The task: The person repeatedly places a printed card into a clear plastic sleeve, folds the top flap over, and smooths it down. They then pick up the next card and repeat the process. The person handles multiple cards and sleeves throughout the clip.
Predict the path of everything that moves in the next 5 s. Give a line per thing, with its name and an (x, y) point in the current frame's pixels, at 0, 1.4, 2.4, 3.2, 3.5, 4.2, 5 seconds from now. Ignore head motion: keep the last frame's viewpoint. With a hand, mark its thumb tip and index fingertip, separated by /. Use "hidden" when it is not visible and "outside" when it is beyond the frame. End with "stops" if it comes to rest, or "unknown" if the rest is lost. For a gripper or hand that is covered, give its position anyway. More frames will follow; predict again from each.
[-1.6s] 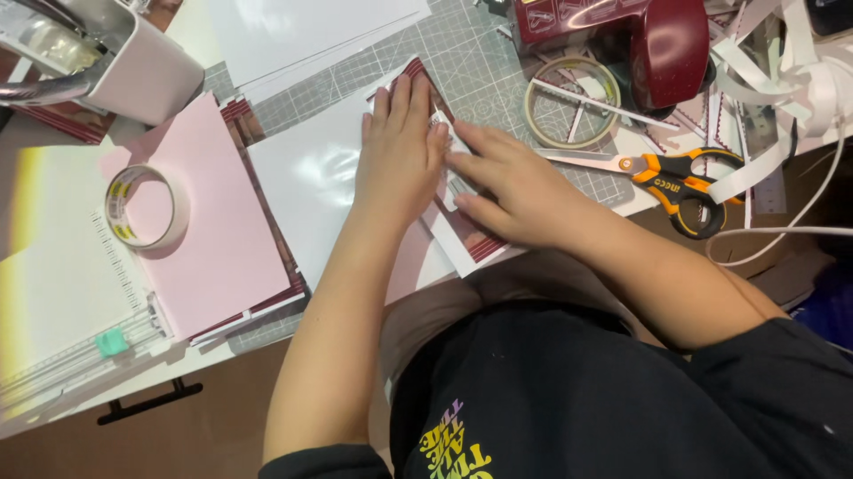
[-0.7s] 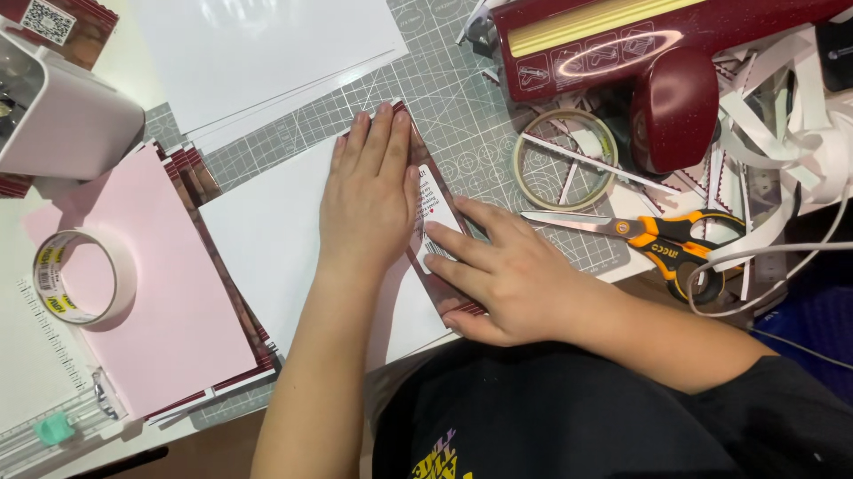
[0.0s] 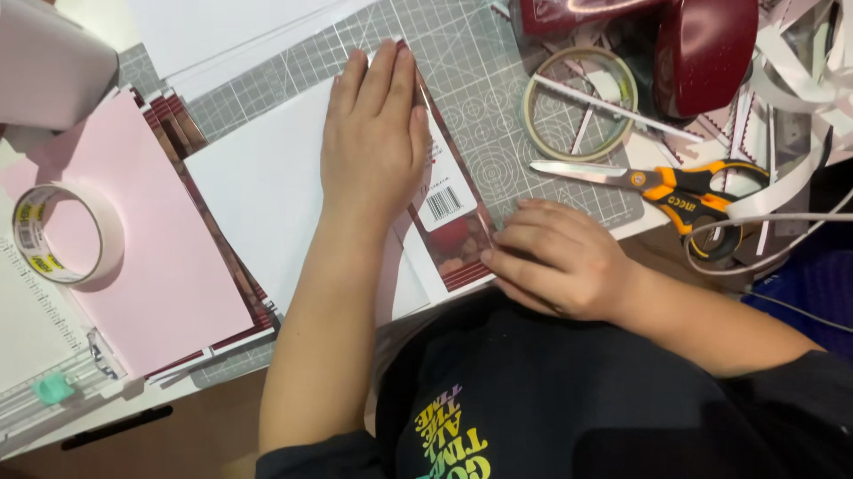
maroon printed wrapper sheet with white back: (320, 200) (338, 195) (321, 193) (325, 198) (324, 199) (322, 204) (328, 190)
left hand: (417, 109)/(407, 53) (472, 206)/(411, 56) (479, 188)/(406, 53) (388, 101)/(398, 57) (378, 103)/(370, 28) (418, 108)/(406, 50) (387, 105)/(375, 32)
right hand: (489, 281)/(489, 256) (507, 265)/(503, 250) (491, 260)/(494, 217) (418, 80)/(409, 52) (417, 85)/(405, 46) (496, 239)/(487, 211) (417, 67)/(391, 29)

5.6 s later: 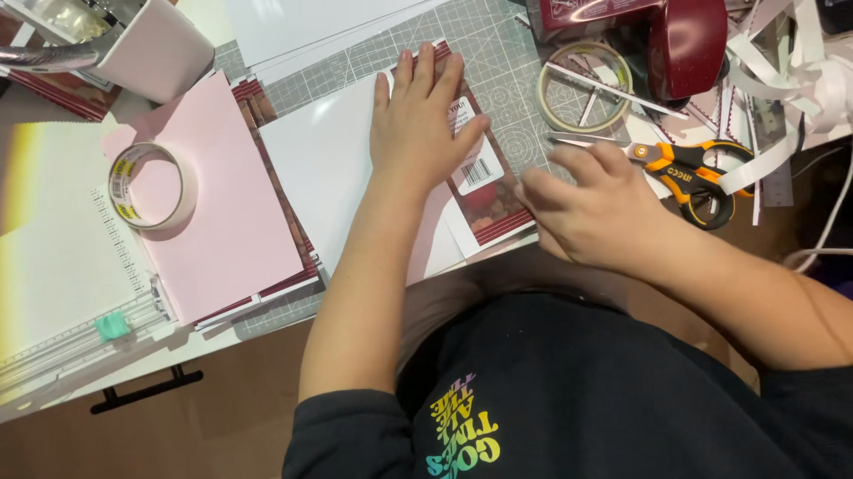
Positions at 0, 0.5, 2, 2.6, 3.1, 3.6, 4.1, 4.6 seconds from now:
maroon printed wrapper sheet with white back: (376, 166) (384, 176) (398, 178) (400, 177) (396, 180) (402, 186) (404, 174) (438, 156)
left hand: (485, 117)/(456, 57) (517, 142)/(458, 56) (534, 261)/(524, 211) (541, 239)/(518, 200) (545, 282)/(545, 237) (489, 278)/(462, 251) (392, 289)/(327, 262) (446, 211)/(437, 183)
right hand: (542, 216)/(521, 184) (515, 240)/(549, 205) (527, 207)/(511, 177) (460, 100)/(450, 58) (480, 133)/(479, 100) (544, 275)/(551, 266) (472, 229)/(457, 198) (482, 217)/(460, 196)

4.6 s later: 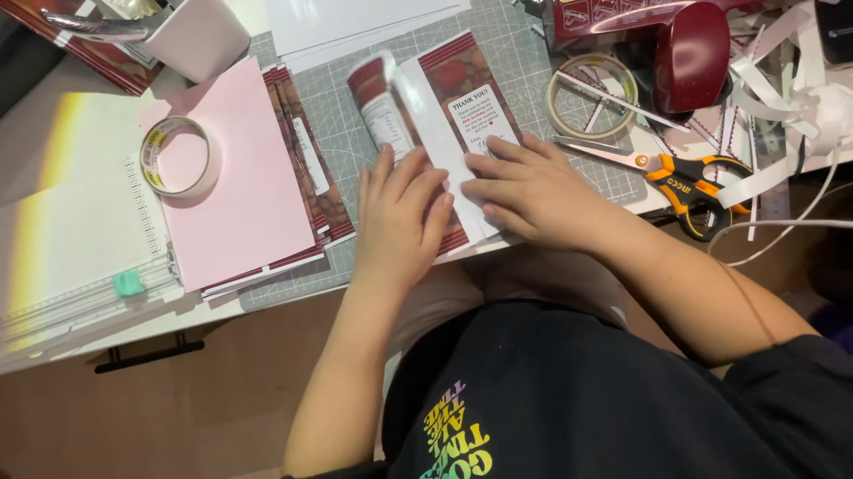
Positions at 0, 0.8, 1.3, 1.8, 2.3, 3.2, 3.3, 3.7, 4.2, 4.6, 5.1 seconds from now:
left hand: (449, 198)/(443, 172) (466, 185)/(450, 142) (483, 206)/(450, 143) (482, 209)/(450, 144) (445, 160)/(431, 116) (451, 154)/(429, 103) (449, 153)/(428, 103) (449, 148)/(428, 98) (438, 122)/(428, 79) (437, 120)/(428, 75) (422, 187)/(397, 144)
right hand: (483, 209)/(465, 188) (501, 187)/(490, 174) (500, 191)/(489, 176) (495, 198)/(486, 179) (482, 211)/(476, 186) (483, 209)/(476, 187) (484, 209)/(476, 188) (484, 211)/(477, 189) (485, 212)/(478, 189) (456, 144)/(454, 134) (448, 138)/(450, 128)

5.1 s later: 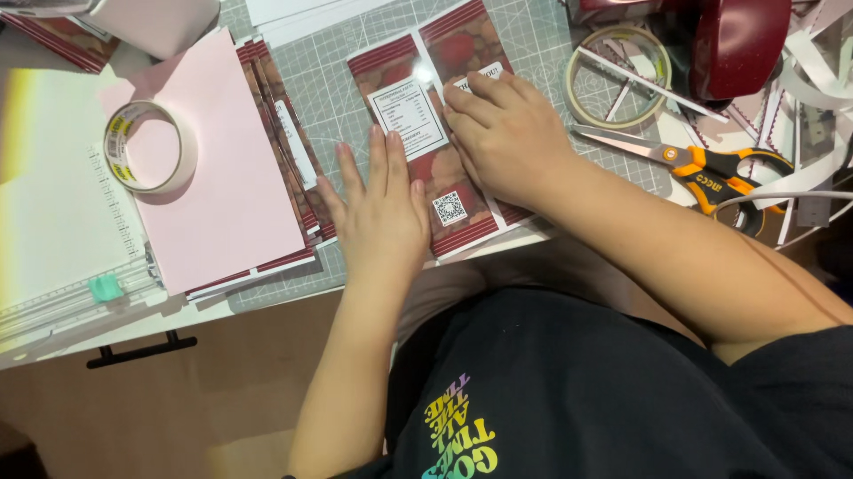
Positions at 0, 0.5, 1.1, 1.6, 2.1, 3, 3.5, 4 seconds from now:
maroon printed wrapper sheet with white back: (453, 126) (457, 128) (454, 131) (458, 133) (458, 128) (457, 132) (448, 137) (441, 172)
left hand: (421, 180)/(393, 131) (369, 92)/(340, 51) (441, 236)/(412, 196) (458, 311)/(448, 267) (408, 178)/(385, 132) (462, 277)/(433, 243) (400, 277)/(411, 279) (420, 280)/(429, 289)
right hand: (451, 127)/(453, 115) (453, 128)/(455, 117) (453, 133)/(451, 119) (453, 134)/(449, 116) (456, 145)/(448, 107) (454, 134)/(457, 100) (454, 116)/(500, 24) (443, 93)/(450, 101)

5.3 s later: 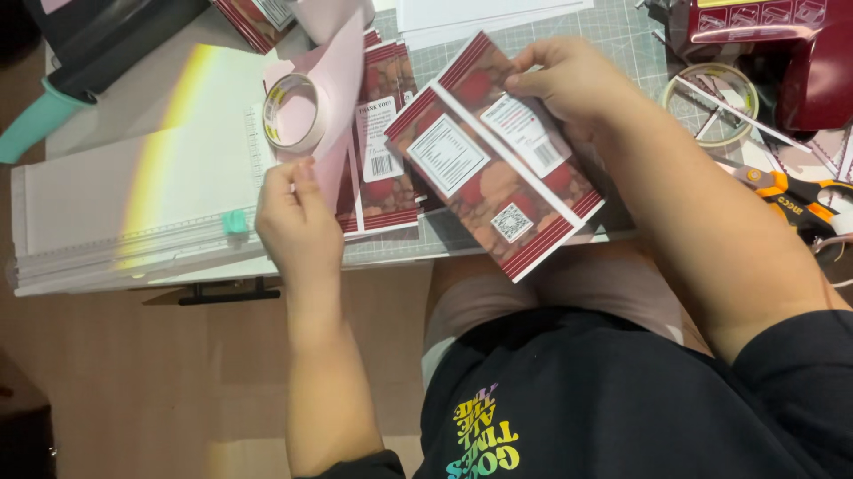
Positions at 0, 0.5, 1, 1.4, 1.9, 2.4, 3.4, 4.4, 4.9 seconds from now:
maroon printed wrapper sheet with white back: (496, 153) (386, 129) (413, 132) (417, 130) (428, 178) hidden hidden hidden hidden
maroon printed wrapper sheet with white back: (490, 16) (490, 16) outside outside (503, 22) (552, 97) (543, 126) (523, 116) (523, 94)
pink paper sheet: (324, 113) (332, 100) (333, 140) (335, 139) (320, 155) (338, 136) stops
left hand: (304, 170)/(315, 167) (318, 169)/(324, 165) (433, 211)/(431, 183) (440, 213)/(421, 187) (418, 125)/(398, 43) (526, 180)/(522, 201) (601, 236)/(613, 190) (584, 101)/(581, 58) (584, 96)/(574, 48)
right hand: (507, 83)/(511, 77) (397, 61)/(394, 57) (487, 27)/(507, 12) outside (565, 121)/(550, 116) (691, 108)/(689, 92) (707, 76)/(656, 40) (589, 168)/(584, 127) (580, 182)/(577, 146)

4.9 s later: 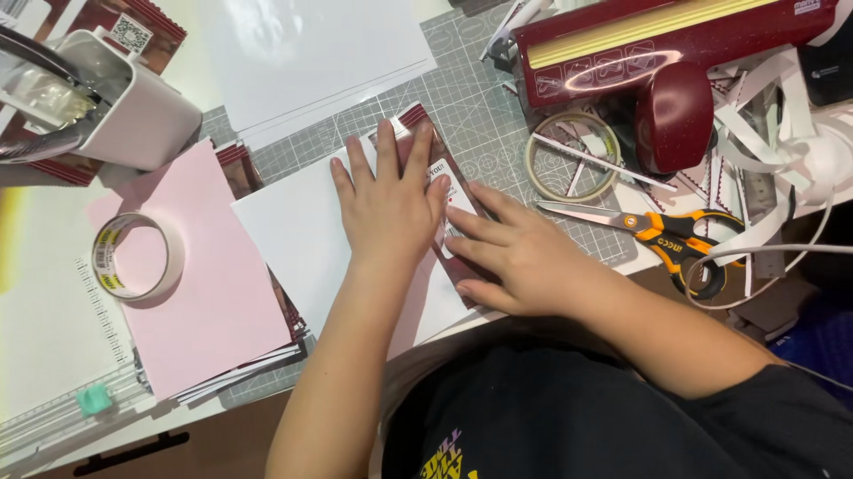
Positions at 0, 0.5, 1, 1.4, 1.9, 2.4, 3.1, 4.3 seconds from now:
maroon printed wrapper sheet with white back: (353, 239) (354, 229) (350, 231) (353, 232) (365, 231) stops
left hand: (447, 177)/(425, 126) (434, 155)/(423, 111) (434, 156)/(420, 114) (448, 160)/(424, 111) (491, 205)/(423, 110) (485, 212)/(425, 109) (490, 213)/(423, 109) (484, 217)/(424, 110)
right hand: (456, 285)/(447, 244) (475, 304)/(460, 249) (498, 296)/(483, 268) (500, 286)/(488, 263) (523, 287)/(517, 278) (517, 286)/(514, 282) (515, 293)/(524, 270) (507, 322)/(518, 274)

